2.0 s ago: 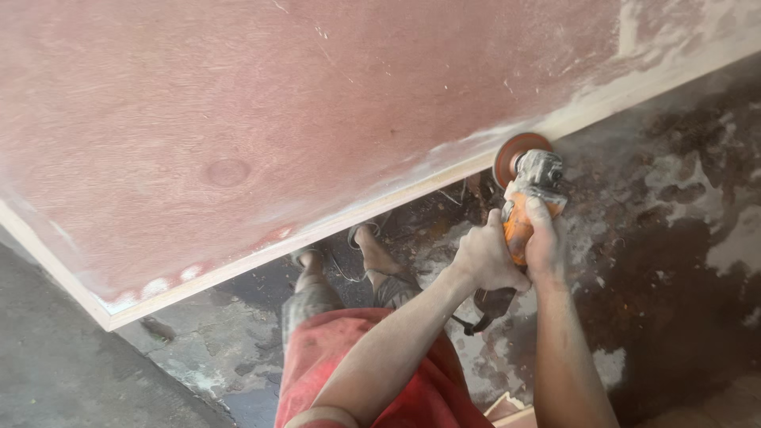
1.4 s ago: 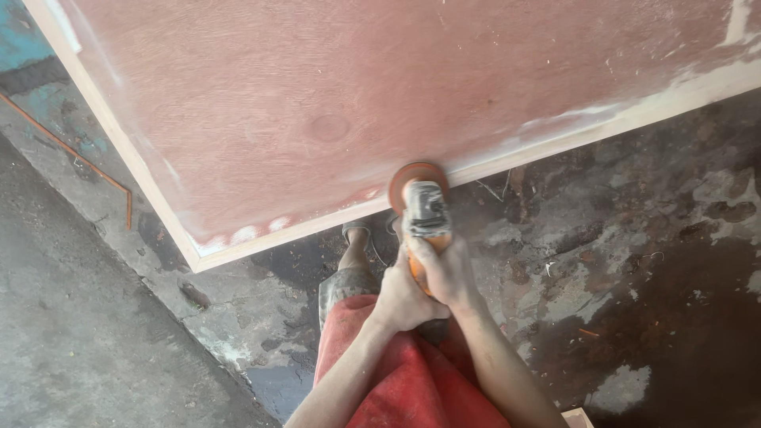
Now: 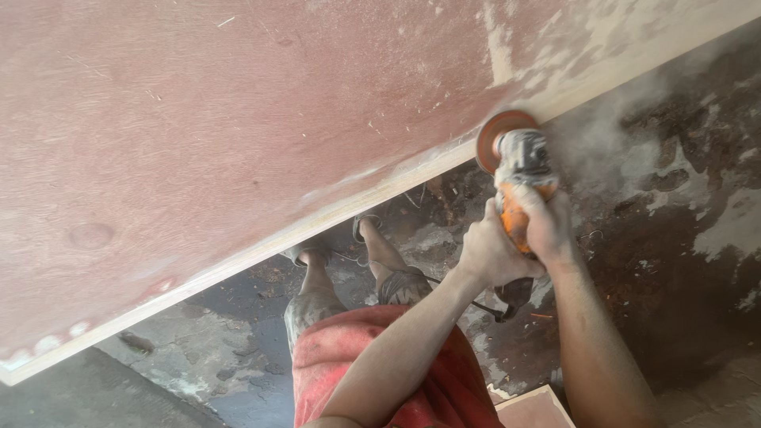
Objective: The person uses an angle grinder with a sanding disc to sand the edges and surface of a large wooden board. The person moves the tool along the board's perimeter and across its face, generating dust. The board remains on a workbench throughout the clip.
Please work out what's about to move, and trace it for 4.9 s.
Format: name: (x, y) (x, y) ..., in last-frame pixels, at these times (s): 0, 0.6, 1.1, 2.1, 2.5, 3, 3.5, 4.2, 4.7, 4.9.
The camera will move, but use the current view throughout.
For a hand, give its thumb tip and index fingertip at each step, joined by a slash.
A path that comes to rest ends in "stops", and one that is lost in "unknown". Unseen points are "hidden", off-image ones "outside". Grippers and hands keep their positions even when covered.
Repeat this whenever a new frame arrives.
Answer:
orange angle grinder with sanding disc: (523, 188) (401, 231) (291, 266) (355, 260) (450, 220) (587, 149) (433, 215) (313, 271) (461, 202) (526, 175)
left hand: (544, 267)/(505, 208) (422, 313)/(386, 255) (329, 341)/(294, 286) (385, 341)/(353, 278) (478, 302)/(438, 241) (596, 243)/(578, 172) (462, 295)/(406, 232) (364, 324)/(321, 272) (483, 285)/(440, 227) (543, 263)/(500, 208)
right hand: (520, 187)/(511, 173) (395, 236)/(388, 224) (282, 276)/(284, 263) (342, 271)/(341, 256) (442, 229)/(435, 214) (600, 144)/(579, 141) (422, 222)/(414, 211) (297, 291)/(296, 273) (456, 207)/(449, 199) (522, 178)/(506, 173)

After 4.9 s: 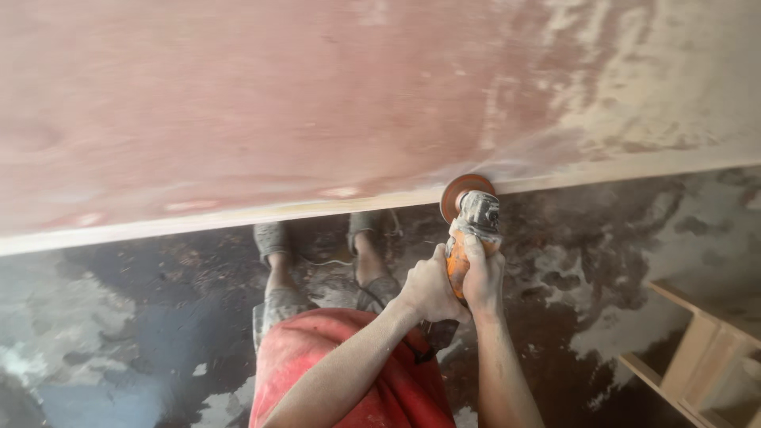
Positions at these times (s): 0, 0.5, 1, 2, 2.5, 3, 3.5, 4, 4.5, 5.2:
orange angle grinder with sanding disc: (474, 237) (568, 225) (374, 235) (286, 258) (310, 248) (365, 249) (422, 247) (577, 223) (631, 210) (424, 233)
left hand: (467, 316)/(445, 258) (551, 295)/(527, 231) (384, 315)/(350, 254) (308, 334)/(281, 271) (324, 328)/(316, 276) (356, 334)/(332, 262) (438, 316)/(408, 257) (590, 292)/(554, 237) (622, 277)/(590, 216) (449, 299)/(408, 244)
right hand: (472, 237)/(459, 230) (586, 221)/(568, 215) (365, 241)/(359, 229) (271, 272)/(271, 255) (294, 258)/(297, 250) (353, 250)/(346, 243) (411, 254)/(406, 238) (575, 224)/(560, 220) (642, 209)/(626, 198) (412, 240)/(405, 230)

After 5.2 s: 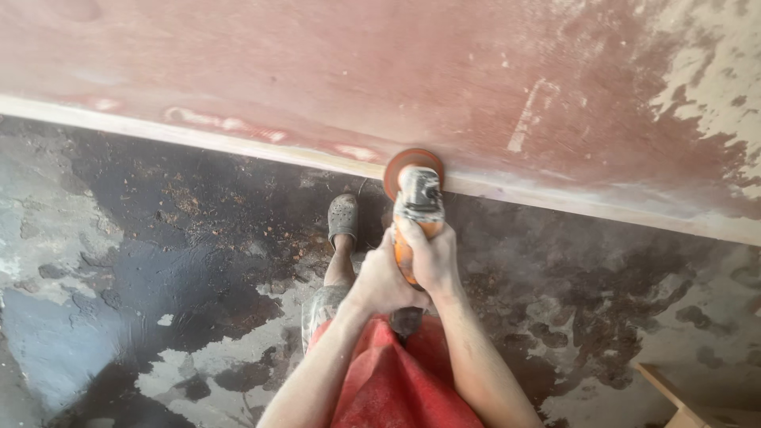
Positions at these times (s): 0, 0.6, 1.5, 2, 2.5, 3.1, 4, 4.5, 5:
orange angle grinder with sanding disc: (419, 219) (480, 231) (572, 251) (488, 228) (446, 224) (470, 233) (545, 249) (700, 274) (686, 259)
left hand: (426, 292)/(400, 228) (455, 310)/(442, 238) (544, 322)/(529, 250) (472, 305)/(455, 241) (463, 300)/(439, 227) (479, 309)/(460, 242) (547, 324)/(525, 258) (683, 333)/(652, 273) (665, 325)/(637, 264)
right hand: (404, 220)/(400, 211) (484, 229)/(471, 220) (583, 250)/(571, 241) (485, 228)/(475, 219) (438, 228)/(433, 215) (461, 237)/(454, 224) (542, 250)/(530, 238) (705, 272)/(685, 260) (692, 257)/(670, 245)

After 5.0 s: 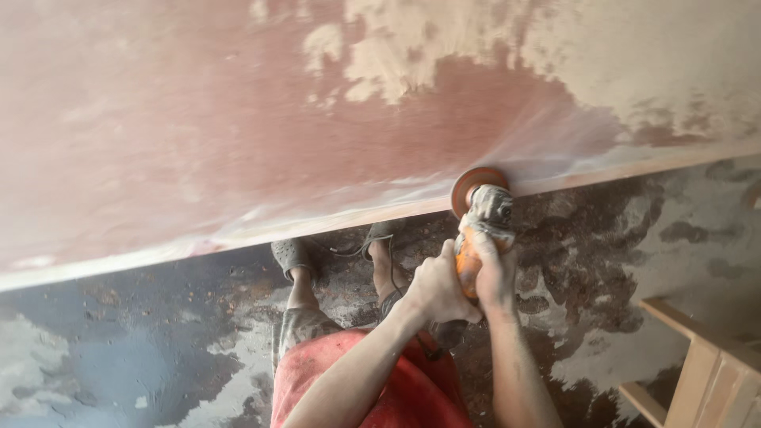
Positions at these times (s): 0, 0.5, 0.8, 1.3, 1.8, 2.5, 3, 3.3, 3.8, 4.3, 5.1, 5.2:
orange angle grinder with sanding disc: (485, 233) (283, 264) (191, 274) (279, 271) (296, 273) (287, 274) (228, 283) (345, 263) (491, 240) (441, 233) (266, 275) (279, 276)
left hand: (476, 316)/(450, 250) (303, 347)/(278, 287) (218, 352)/(196, 296) (296, 360)/(273, 295) (304, 362)/(282, 288) (297, 360)/(282, 292) (264, 349)/(248, 291) (352, 349)/(333, 283) (480, 322)/(458, 260) (446, 310)/(410, 248) (296, 350)/(259, 294) (304, 355)/(265, 296)
right hand: (479, 232)/(469, 221) (274, 270)/(277, 261) (181, 283)/(191, 275) (274, 276)/(274, 268) (286, 277)/(290, 262) (268, 280)/(276, 271) (206, 298)/(216, 278) (328, 272)/(331, 260) (488, 242)/(482, 234) (433, 234)/(429, 222) (248, 284)/(252, 273) (256, 286)/(260, 274)

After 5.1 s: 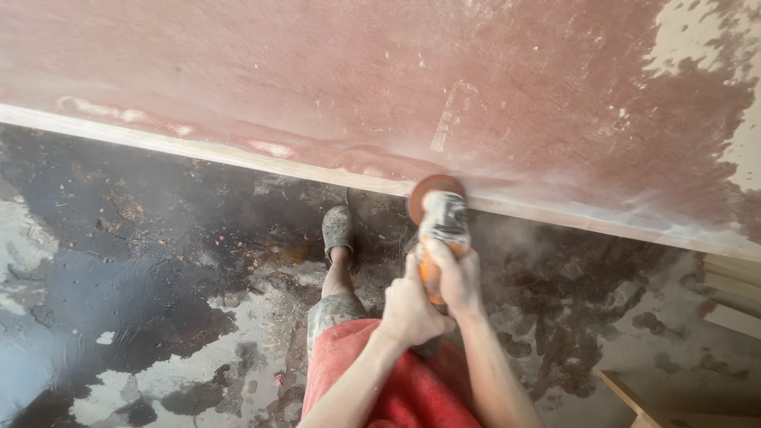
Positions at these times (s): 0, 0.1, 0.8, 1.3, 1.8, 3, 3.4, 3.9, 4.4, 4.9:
orange angle grinder with sanding disc: (442, 240) (454, 245) (535, 256) (635, 272) (555, 251) (511, 257) (580, 266) (530, 247) (436, 229) (549, 258)
left hand: (452, 316)/(416, 256) (454, 323)/(417, 260) (516, 330)/(498, 270) (615, 336)/(595, 272) (545, 323)/(522, 263) (517, 326)/(483, 268) (568, 336)/(541, 275) (519, 319)/(498, 261) (463, 303)/(422, 252) (543, 328)/(514, 271)
right hand: (434, 242)/(426, 234) (440, 246)/(433, 237) (534, 255)/(522, 243) (647, 272)/(628, 263) (552, 251)/(540, 240) (503, 258)/(494, 248) (582, 265)/(569, 254) (528, 251)/(516, 238) (429, 238)/(422, 227) (545, 257)/(533, 249)

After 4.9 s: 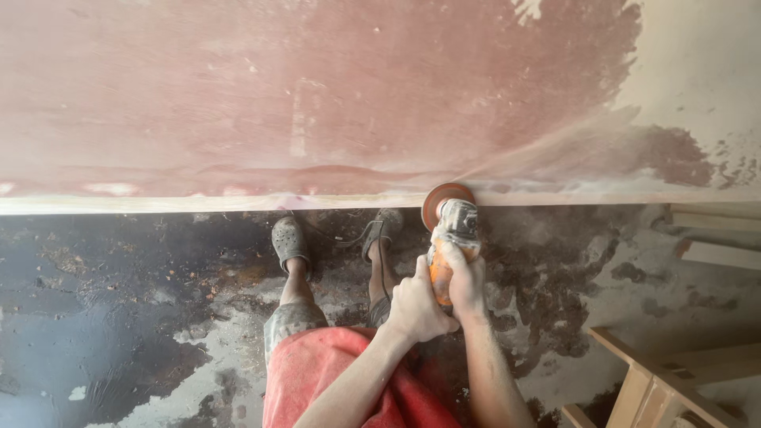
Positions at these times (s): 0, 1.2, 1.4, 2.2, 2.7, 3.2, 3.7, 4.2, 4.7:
orange angle grinder with sanding disc: (454, 245) (421, 246) (321, 238) (291, 254) (495, 246) (617, 238) (489, 232) (546, 239) (646, 236)
left hand: (457, 318)/(425, 264) (421, 321)/(394, 264) (350, 314)/(306, 263) (330, 320)/(287, 275) (495, 315)/(465, 259) (608, 304)/(580, 250) (507, 295)/(467, 250) (562, 302)/(521, 256) (648, 299)/(605, 248)
right hand: (448, 245)/(440, 237) (412, 249)/(406, 237) (304, 248)/(303, 235) (272, 265)/(280, 253) (491, 248)/(481, 238) (620, 237)/(603, 228) (485, 239)/(472, 222) (541, 240)/(528, 233) (648, 237)/(630, 229)

